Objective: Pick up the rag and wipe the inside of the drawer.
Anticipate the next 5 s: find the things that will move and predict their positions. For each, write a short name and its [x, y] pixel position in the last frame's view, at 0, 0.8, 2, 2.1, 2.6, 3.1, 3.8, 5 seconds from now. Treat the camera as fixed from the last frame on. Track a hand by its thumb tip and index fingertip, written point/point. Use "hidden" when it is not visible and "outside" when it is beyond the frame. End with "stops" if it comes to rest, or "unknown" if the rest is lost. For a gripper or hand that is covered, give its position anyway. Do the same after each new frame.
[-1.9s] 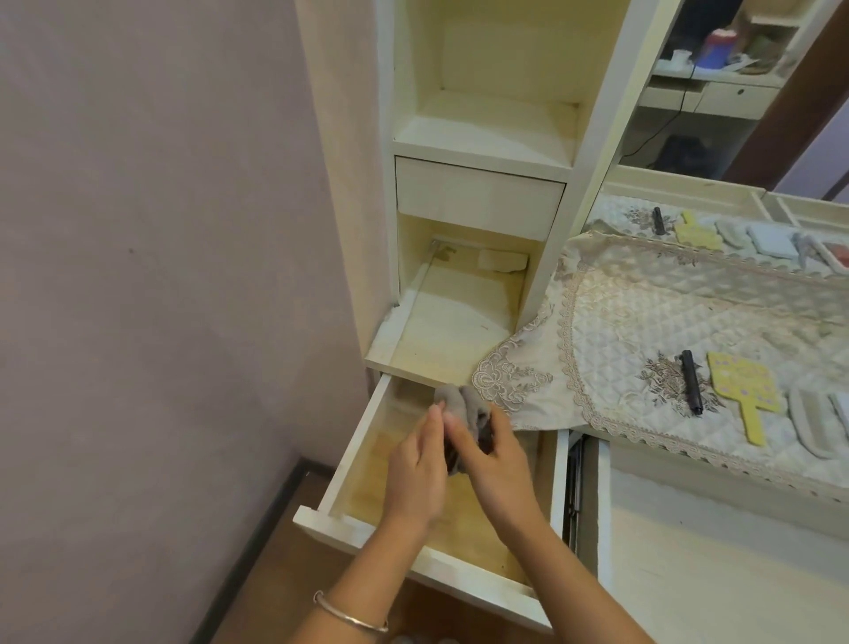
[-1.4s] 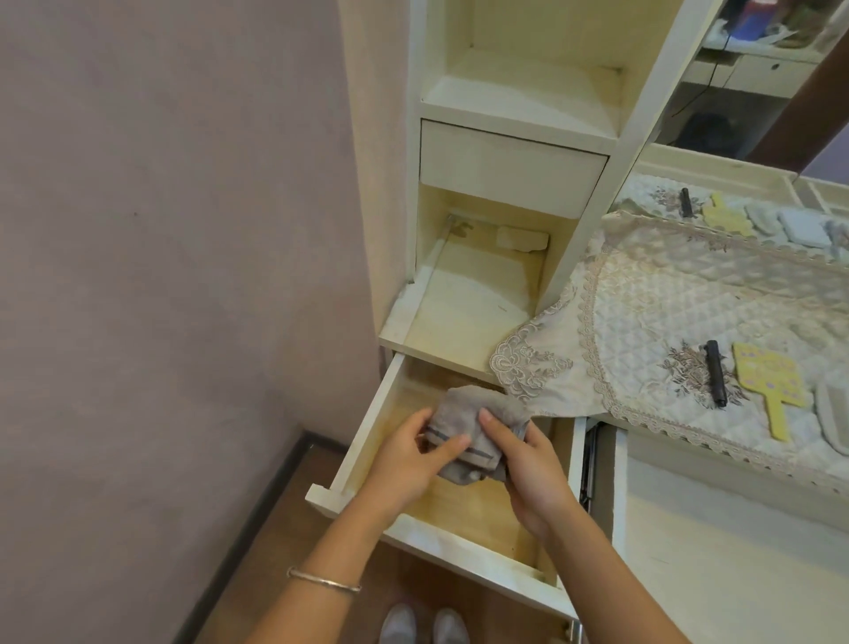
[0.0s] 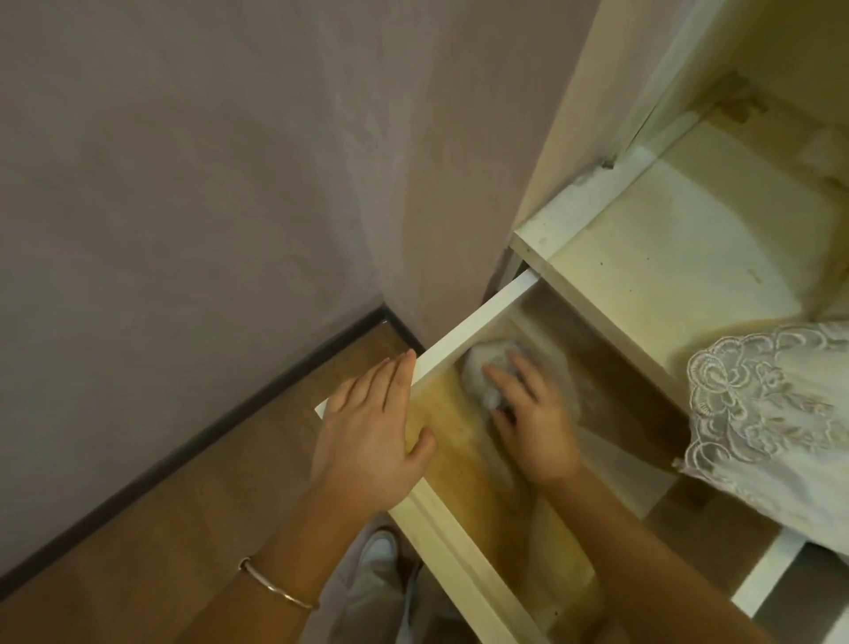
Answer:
gray cloth rag: [491, 370] [463, 461] [640, 418] [641, 416] [608, 398] [586, 384] [437, 429] [582, 421]
left hand: [428, 420]/[400, 362] [426, 428]/[405, 360] [431, 430]/[410, 349] [431, 430]/[410, 350] [426, 428]/[408, 354] [426, 429]/[408, 354] [418, 417]/[408, 353] [478, 421]/[456, 327]
right hand: [490, 396]/[490, 360] [470, 502]/[450, 467] [635, 437]/[662, 412] [642, 438]/[668, 416] [610, 418]/[623, 378] [594, 398]/[602, 357] [447, 467]/[420, 435] [590, 449]/[586, 408]

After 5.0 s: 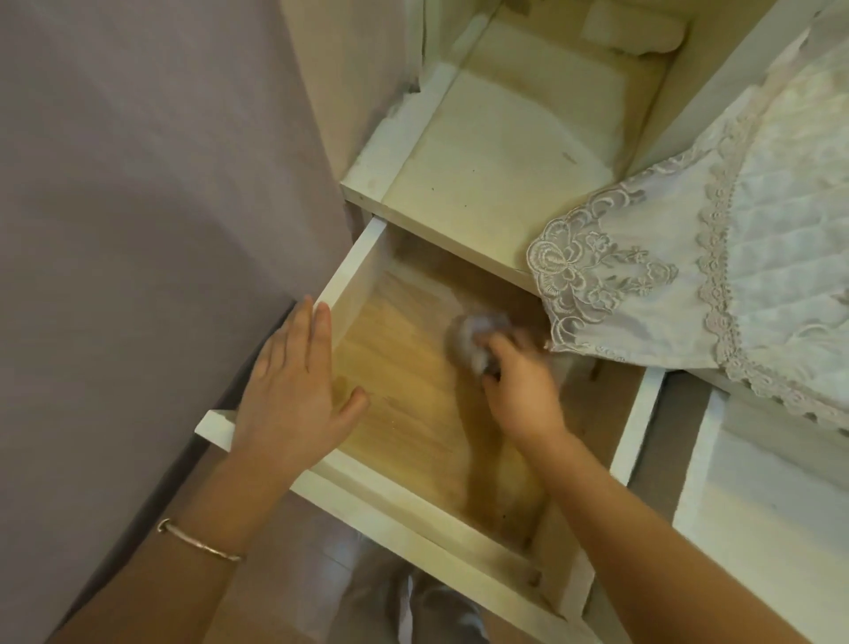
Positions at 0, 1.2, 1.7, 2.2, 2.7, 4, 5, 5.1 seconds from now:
gray cloth rag: [476, 341] [458, 288] [534, 400] [522, 438] [382, 460] [486, 519] [405, 258] [396, 273]
left hand: [369, 378]/[318, 298] [375, 358]/[347, 265] [369, 362]/[349, 274] [370, 365]/[353, 273] [321, 370]/[323, 295] [311, 365]/[316, 312] [316, 362]/[300, 288] [317, 359]/[300, 286]
right hand: [490, 364]/[476, 328] [456, 303]/[460, 266] [531, 429]/[548, 389] [524, 456]/[536, 416] [396, 463]/[388, 431] [495, 528]/[486, 490] [411, 243]/[417, 238] [386, 270]/[399, 263]

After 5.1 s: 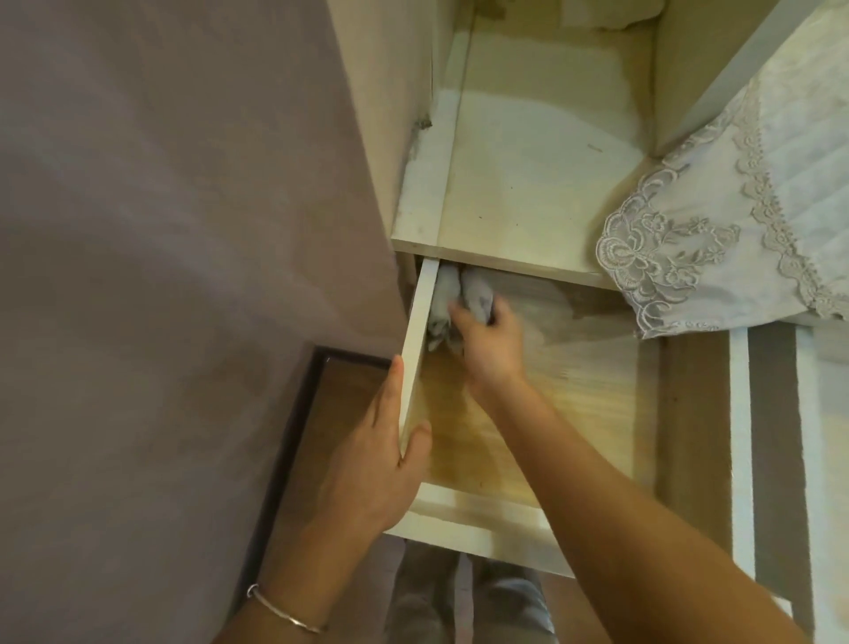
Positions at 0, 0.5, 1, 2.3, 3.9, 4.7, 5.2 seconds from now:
gray cloth rag: [459, 304] [462, 289] [456, 311] [647, 380] [647, 356] [666, 469] [652, 527]
left hand: [424, 414]/[393, 350] [422, 415]/[394, 351] [422, 415]/[398, 346] [495, 482]/[481, 400] [531, 450]/[482, 412] [539, 452]/[499, 416] [484, 473]/[467, 424]
right hand: [450, 304]/[458, 293] [454, 281]/[457, 276] [447, 311]/[453, 298] [671, 384]/[634, 346] [673, 358]/[642, 331] [685, 461]/[640, 443] [673, 531]/[629, 496]

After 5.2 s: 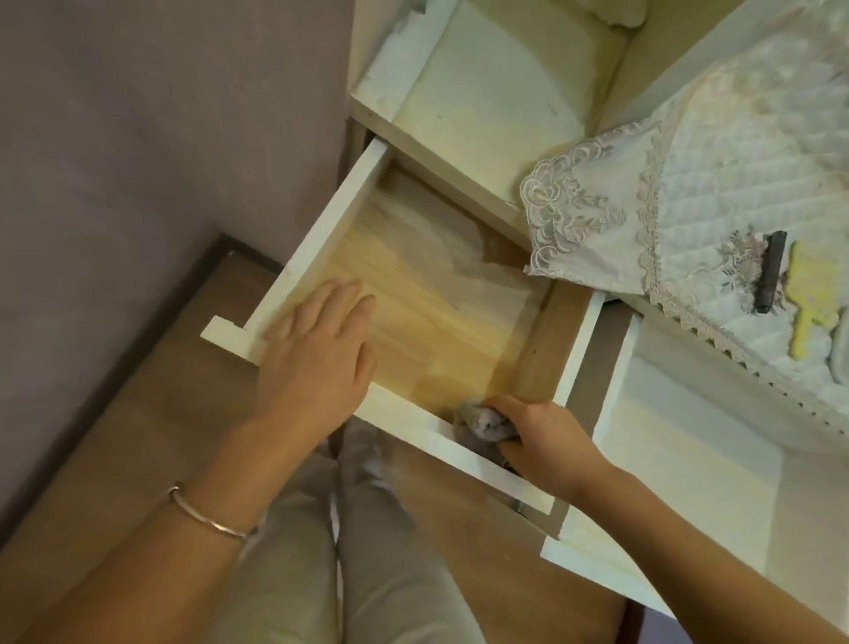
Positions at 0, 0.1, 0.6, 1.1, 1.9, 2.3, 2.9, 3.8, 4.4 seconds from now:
gray cloth rag: [484, 428] [474, 424] [396, 378] [378, 331] [477, 227] [475, 232] [429, 244] outside [817, 572]
left hand: [366, 340]/[364, 300] [316, 315]/[298, 264] [314, 301]/[284, 264] [368, 200]/[356, 161] [362, 206]/[360, 149] [361, 205]/[360, 151] [365, 213]/[360, 155] [717, 597]/[751, 474] [756, 536]/[724, 434]
right hand: [498, 431]/[476, 403] [488, 430]/[461, 397] [413, 382]/[390, 351] [384, 333]/[377, 312] [464, 221]/[483, 218] [475, 234]/[493, 231] [424, 242]/[434, 237] outside [817, 584]/[831, 546]

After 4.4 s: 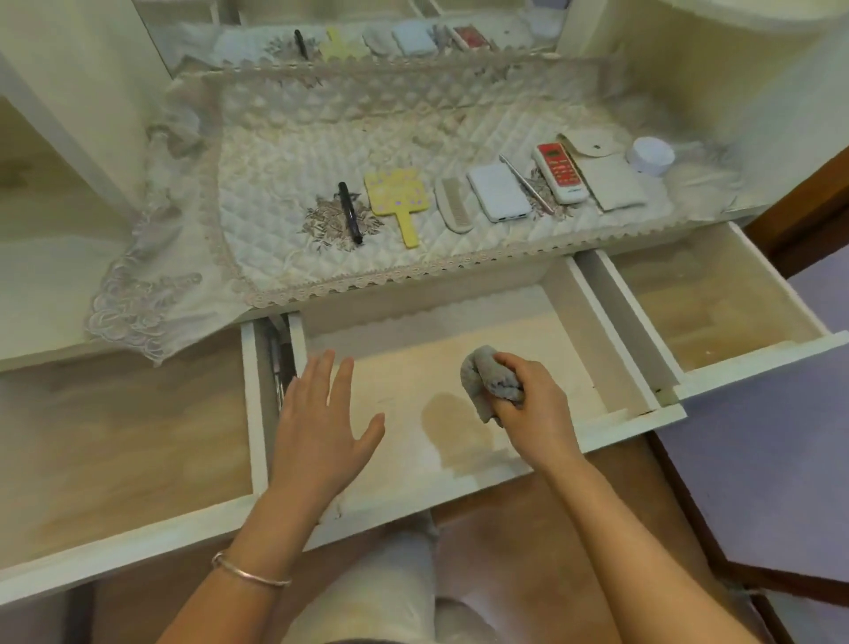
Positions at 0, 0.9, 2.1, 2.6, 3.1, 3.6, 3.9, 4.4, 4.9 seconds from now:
gray cloth rag: [490, 380] [350, 354] [343, 350] [352, 459] [381, 450] [457, 437] [372, 407] [381, 401] [432, 403]
left hand: [382, 407]/[343, 354] [362, 456]/[307, 469] [363, 458]/[306, 466] [369, 470]/[305, 477] [371, 472]/[306, 474] [392, 444]/[331, 455] [401, 452]/[344, 467] [400, 446]/[346, 458] [402, 444]/[347, 453]
right hand: [495, 388]/[484, 355] [361, 367]/[333, 350] [351, 356]/[336, 352] [378, 488]/[353, 491] [403, 471]/[384, 479] [479, 451]/[457, 452] [385, 414]/[368, 416] [397, 404]/[380, 410] [454, 406]/[436, 413]

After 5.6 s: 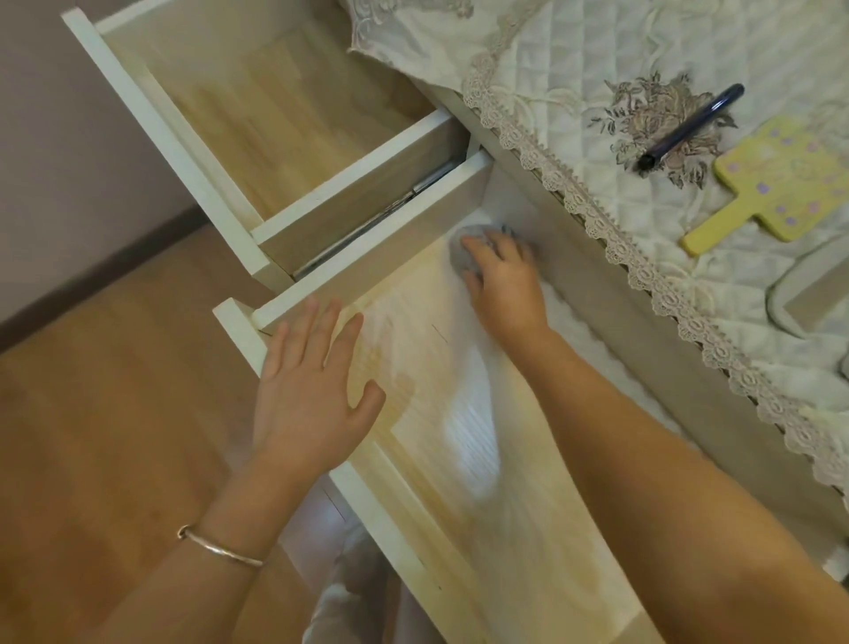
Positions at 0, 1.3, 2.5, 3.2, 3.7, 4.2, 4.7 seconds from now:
gray cloth rag: [478, 250] [673, 452] [656, 468] [463, 435] [527, 530] [561, 604] [644, 534]
left hand: [377, 374]/[351, 318] [405, 395]/[389, 322] [398, 388]/[386, 326] [394, 391]/[385, 329] [396, 384]/[388, 327] [438, 440]/[433, 368] [441, 455]/[437, 382]
right hand: [477, 268]/[469, 242] [661, 466]/[678, 443] [643, 491]/[651, 461] [445, 479]/[442, 440] [515, 559]/[510, 513] [558, 632]/[544, 576] [653, 550]/[653, 517]

